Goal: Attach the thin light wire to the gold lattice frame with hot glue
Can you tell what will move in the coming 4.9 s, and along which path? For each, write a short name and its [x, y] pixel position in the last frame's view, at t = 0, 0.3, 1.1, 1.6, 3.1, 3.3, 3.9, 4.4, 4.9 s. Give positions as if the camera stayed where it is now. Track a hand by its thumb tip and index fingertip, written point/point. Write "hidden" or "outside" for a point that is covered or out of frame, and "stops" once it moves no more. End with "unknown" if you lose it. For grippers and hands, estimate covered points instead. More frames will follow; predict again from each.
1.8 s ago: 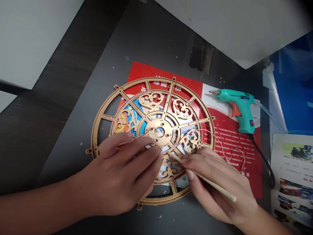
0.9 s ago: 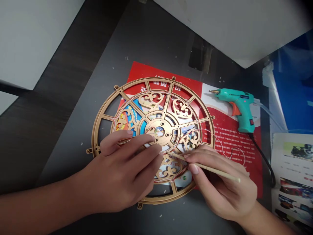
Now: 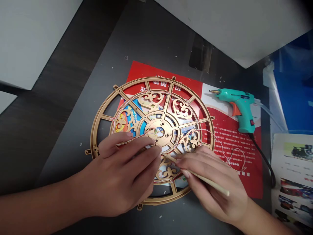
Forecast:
thin wooden stick: [197, 174] [196, 175] [209, 172] [207, 170] [214, 165] [208, 166] [206, 164] [209, 161] [208, 159]
left hand: [151, 172]/[159, 161] [148, 171]/[158, 162] [148, 170]/[158, 161] [148, 171]/[158, 161] [150, 171]/[159, 161] [150, 169]/[158, 160] [154, 167]/[162, 159] stops
right hand: [188, 169]/[175, 170] [188, 169]/[176, 172] [191, 171]/[183, 168] [192, 167]/[185, 164] [194, 165]/[188, 162] [192, 167]/[184, 164] [191, 164]/[185, 162] [192, 162]/[188, 158] [191, 160]/[185, 157]

